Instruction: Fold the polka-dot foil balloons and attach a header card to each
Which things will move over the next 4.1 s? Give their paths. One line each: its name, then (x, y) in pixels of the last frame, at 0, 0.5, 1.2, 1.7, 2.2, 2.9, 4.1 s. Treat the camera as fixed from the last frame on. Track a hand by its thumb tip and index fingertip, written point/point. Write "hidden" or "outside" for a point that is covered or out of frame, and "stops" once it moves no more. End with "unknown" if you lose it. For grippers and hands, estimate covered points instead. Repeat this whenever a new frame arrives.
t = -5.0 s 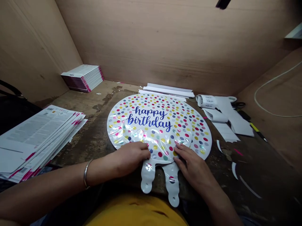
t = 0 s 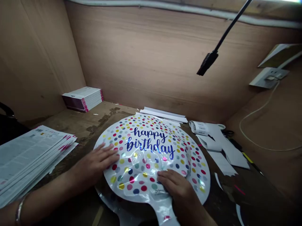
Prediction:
polka-dot happy birthday foil balloon: (147, 154) (143, 154) (146, 139) (149, 144) (145, 144) (145, 148) (166, 170)
left hand: (106, 161)/(119, 156) (109, 163)/(117, 162) (118, 133)/(113, 136) (113, 138)/(110, 140) (145, 163)/(150, 149) (151, 178)/(154, 158) (144, 169)/(149, 168)
right hand: (167, 184)/(157, 178) (179, 177)/(169, 160) (175, 144)/(178, 151) (180, 150)/(182, 158) (180, 152)/(182, 157) (179, 171)/(175, 157) (165, 225)/(154, 193)

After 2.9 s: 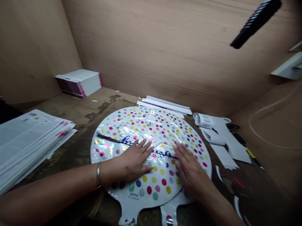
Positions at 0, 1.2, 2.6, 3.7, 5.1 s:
polka-dot happy birthday foil balloon: (146, 138) (168, 162) (146, 139) (151, 144) (153, 129)
left hand: (153, 169)/(156, 149) (145, 159)/(150, 159) (120, 142)/(121, 138) (149, 153)/(150, 138) (140, 114)/(143, 112)
right hand: (181, 163)/(178, 149) (166, 214)/(156, 185) (168, 143)/(170, 149) (170, 148)/(173, 140) (170, 121)/(166, 121)

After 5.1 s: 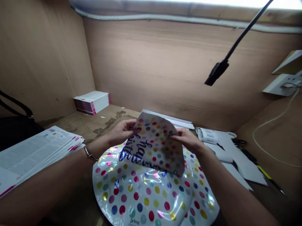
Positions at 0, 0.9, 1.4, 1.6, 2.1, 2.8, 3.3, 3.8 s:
polka-dot happy birthday foil balloon: (155, 144) (151, 162) (148, 162) (147, 163) (154, 162) (156, 167) (156, 180) (150, 191)
left hand: (142, 131)/(145, 128) (130, 160)/(129, 163) (130, 159)/(135, 154) (131, 158)/(137, 152) (150, 163)/(152, 150) (150, 167)/(152, 152) (141, 174)/(146, 175) (133, 178)/(143, 179)
right hand: (170, 137)/(167, 136) (170, 168)/(172, 181) (166, 164)/(168, 169) (165, 164)/(167, 170) (157, 175)/(154, 160) (158, 159)/(159, 155) (167, 179)/(159, 161) (170, 216)/(154, 180)

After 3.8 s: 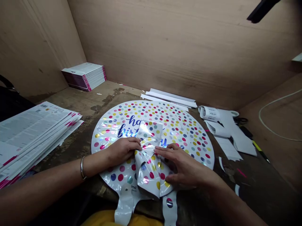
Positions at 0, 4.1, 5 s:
polka-dot happy birthday foil balloon: (150, 160) (193, 150) (183, 152)
white printed header card sleeve: (27, 128) (131, 160) (141, 155)
left hand: (134, 150)/(143, 151) (115, 163)/(119, 147) (133, 178)/(147, 145)
right hand: (168, 178)/(154, 151) (197, 150)/(197, 143) (187, 147)/(189, 140)

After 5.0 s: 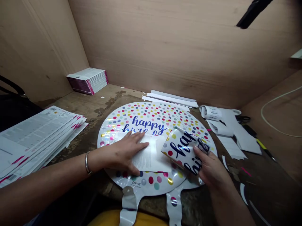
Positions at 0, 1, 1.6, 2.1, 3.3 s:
polka-dot happy birthday foil balloon: (185, 151) hidden (166, 156) hidden hidden
white printed header card sleeve: (144, 154) (139, 151) (145, 154) (144, 160) (146, 148)
left hand: (137, 177)/(150, 145) (141, 174)/(148, 134) (140, 177)/(149, 137) (138, 182)/(156, 150) (139, 167)/(143, 153)

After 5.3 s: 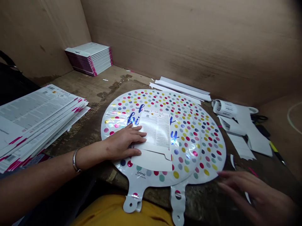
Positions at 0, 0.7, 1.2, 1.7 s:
white printed header card sleeve: (154, 139) (154, 137) (153, 134) (158, 129)
left hand: (140, 153)/(146, 142) (146, 159)/(147, 160) (143, 150)/(142, 131) (157, 151)/(154, 135)
right hand: (217, 185)/(217, 186) (161, 164)/(157, 160) (158, 151)/(171, 146) (181, 146)/(177, 150)

